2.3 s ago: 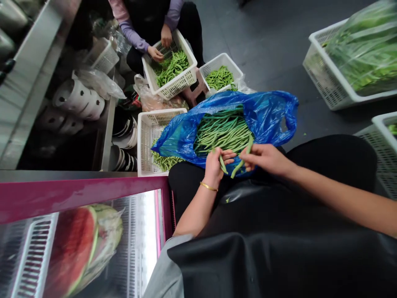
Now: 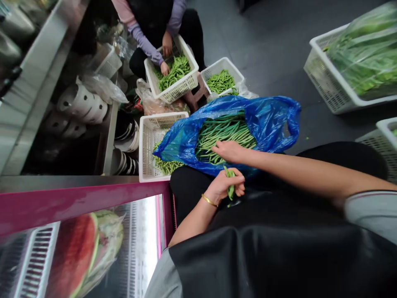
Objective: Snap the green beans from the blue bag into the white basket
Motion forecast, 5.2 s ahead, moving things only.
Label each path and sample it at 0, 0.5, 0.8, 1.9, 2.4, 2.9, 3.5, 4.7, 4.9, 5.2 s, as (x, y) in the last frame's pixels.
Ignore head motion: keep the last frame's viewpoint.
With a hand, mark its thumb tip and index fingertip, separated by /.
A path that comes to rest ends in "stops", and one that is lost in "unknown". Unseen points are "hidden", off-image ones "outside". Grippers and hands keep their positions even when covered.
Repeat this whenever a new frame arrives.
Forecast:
bunch of snapped bean pieces: (230, 182) (228, 174) (222, 167) (237, 179) (229, 167) (226, 174) (232, 179) (231, 168) (233, 178) (219, 179)
long green bean: hidden (238, 172) (219, 157) (244, 152) (236, 167) (244, 167) (239, 179) hidden hidden hidden
long green bean: hidden hidden hidden hidden hidden hidden hidden (235, 165) (243, 166) (251, 165)
left hand: (244, 177)/(241, 178) (233, 158)/(233, 162) (232, 155)/(231, 155) (246, 175)/(238, 180) (244, 168)/(237, 168) (228, 161)/(228, 165) (247, 179)/(243, 177) (246, 166)/(242, 168) (254, 181)/(246, 182) (215, 161)/(218, 167)
right hand: (219, 152)/(218, 152) (238, 174)/(232, 171) (250, 173)/(244, 172) (237, 160)/(244, 163) (238, 182)/(242, 181) (247, 162)/(245, 169) (246, 179)/(255, 185) (251, 191)/(261, 191) (248, 170)/(249, 167) (245, 157)/(245, 161)

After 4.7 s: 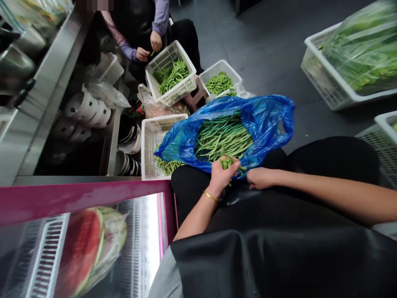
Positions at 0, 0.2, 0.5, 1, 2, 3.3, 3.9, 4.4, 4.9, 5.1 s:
bunch of snapped bean pieces: (227, 164) (229, 173) (215, 174) (226, 175) (232, 177) (226, 175) (223, 170) (225, 174) (217, 164) (217, 164)
long green bean: (232, 161) (238, 161) (245, 160) (239, 166) (238, 165) hidden hidden hidden hidden hidden
long green bean: hidden hidden hidden hidden hidden (233, 176) (236, 163) (234, 169) hidden hidden
left hand: (241, 162)/(238, 164) (248, 175)/(241, 177) (211, 157)/(215, 163) (240, 173)/(234, 170) (241, 168)/(238, 168) (234, 164)/(231, 166) (225, 157)/(223, 159) (234, 172)/(230, 166) (224, 158)/(221, 155) (221, 156)/(220, 155)
right hand: (248, 188)/(258, 187) (243, 165)/(245, 164) (239, 152)/(240, 157) (243, 173)/(242, 167) (245, 162)/(251, 168) (240, 190)/(239, 190) (243, 164)/(245, 165) (236, 174)/(235, 168) (231, 158)/(237, 161) (233, 124)/(239, 123)

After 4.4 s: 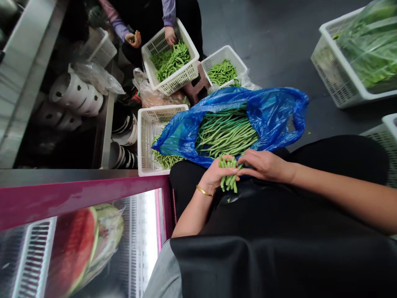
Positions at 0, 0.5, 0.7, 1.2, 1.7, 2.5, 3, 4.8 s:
bunch of snapped bean pieces: (228, 173) (220, 162) (220, 162) (224, 164) (238, 186) (229, 174) (230, 172) hidden
long green bean: hidden hidden hidden (226, 152) (252, 165) (248, 165) (243, 172) hidden
left hand: (239, 171)/(233, 164) (227, 156)/(223, 152) (224, 154)/(222, 151) (232, 154)/(229, 151) (255, 183)/(255, 178) (246, 176)/(238, 169) (243, 166)/(236, 162) (212, 136)/(211, 134)
right hand: (240, 173)/(239, 167) (235, 156)/(241, 159) (236, 118)/(242, 117) (240, 170)/(248, 174) (255, 149)/(247, 151) (244, 171)/(244, 170) (244, 168)/(237, 157) unknown

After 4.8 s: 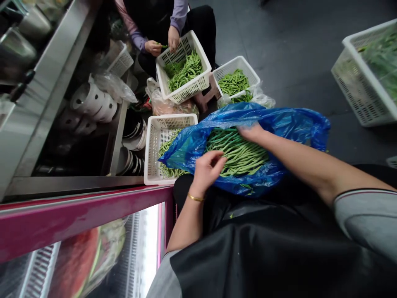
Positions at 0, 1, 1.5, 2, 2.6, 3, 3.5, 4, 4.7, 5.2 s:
blue plastic bag of green beans: hidden (248, 159) (248, 159) (248, 159) (248, 159) (248, 159) (248, 159) (245, 139) (243, 151) (243, 151)
long green bean: hidden (229, 172) (233, 182) (264, 164) (263, 171) (255, 182) (259, 203) hidden hidden hidden
bunch of snapped bean pieces: hidden hidden hidden hidden hidden (236, 182) (246, 200) (220, 175) (222, 179) (229, 185)
left hand: (222, 158)/(221, 154) (233, 169)/(232, 169) (223, 160)/(231, 167) (261, 193)/(259, 201) (255, 180)/(254, 186) (251, 187)/(246, 178) (261, 210)/(252, 204) (231, 171)/(226, 169) (231, 166)/(230, 167) (233, 171)/(236, 169)

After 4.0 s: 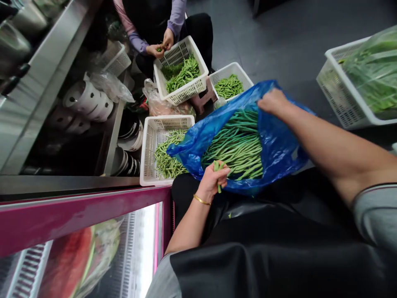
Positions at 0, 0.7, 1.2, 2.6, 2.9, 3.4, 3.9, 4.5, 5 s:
blue plastic bag of green beans: (242, 139) (241, 155) stops
bunch of snapped bean pieces: (218, 173) (220, 177) (228, 183) (231, 189) (242, 193) (249, 196) (226, 176) (226, 179) (227, 186)
long green bean: hidden (231, 171) (235, 174) (265, 197) (249, 196) (256, 196) hidden hidden hidden
left hand: (229, 169)/(224, 168) (229, 164)/(228, 165) (232, 168)/(234, 167) (252, 193)/(249, 187) (262, 204)/(248, 199) (267, 209)/(255, 203) (232, 171)/(234, 164) (237, 170)/(234, 169) (239, 178)/(233, 172)
right hand: (245, 105)/(252, 109) (237, 171)/(236, 172) (262, 188)/(269, 196) (258, 220)/(266, 221) (248, 205)/(257, 202) (254, 195)/(266, 202) (249, 143)/(254, 145) (239, 177)/(242, 180) (263, 186)/(272, 197)

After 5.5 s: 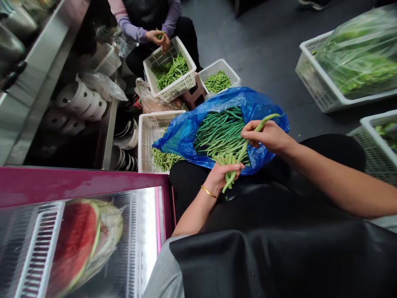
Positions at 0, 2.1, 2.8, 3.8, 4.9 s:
bunch of snapped bean pieces: (226, 166) (213, 157) (218, 157) (226, 155) (220, 167)
long green bean: hidden hidden (228, 154) (232, 149) (239, 146)
left hand: (238, 164)/(240, 164) (221, 148)/(218, 148) (223, 147)/(222, 147) (234, 145)/(230, 143) (231, 163)/(226, 162)
right hand: (243, 143)/(242, 143) (221, 124)/(222, 120) (239, 156)/(243, 160) (241, 170)/(248, 176) (228, 163)/(229, 164)

